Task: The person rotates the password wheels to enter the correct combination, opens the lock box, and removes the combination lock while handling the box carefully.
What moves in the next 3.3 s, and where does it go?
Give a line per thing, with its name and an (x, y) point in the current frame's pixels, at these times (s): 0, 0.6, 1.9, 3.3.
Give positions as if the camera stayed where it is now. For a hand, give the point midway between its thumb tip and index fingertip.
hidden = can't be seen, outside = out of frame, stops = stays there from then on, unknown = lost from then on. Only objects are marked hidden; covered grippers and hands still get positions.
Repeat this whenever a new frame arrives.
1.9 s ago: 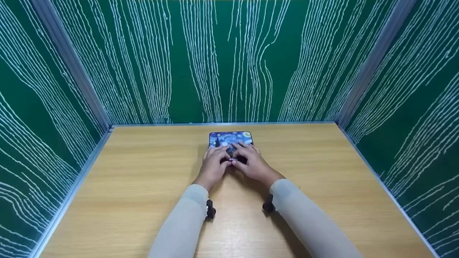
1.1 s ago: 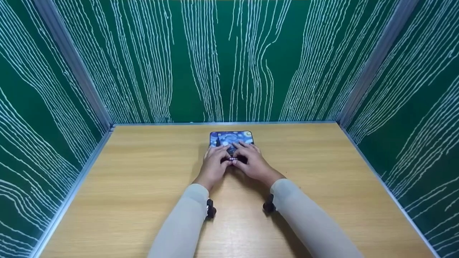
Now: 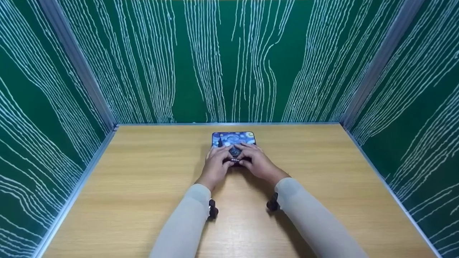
small purple combination padlock: (235, 160) (235, 160) (241, 161) (243, 185)
left hand: (242, 160) (242, 161) (247, 158) (252, 184)
right hand: (248, 160) (247, 159) (251, 161) (255, 185)

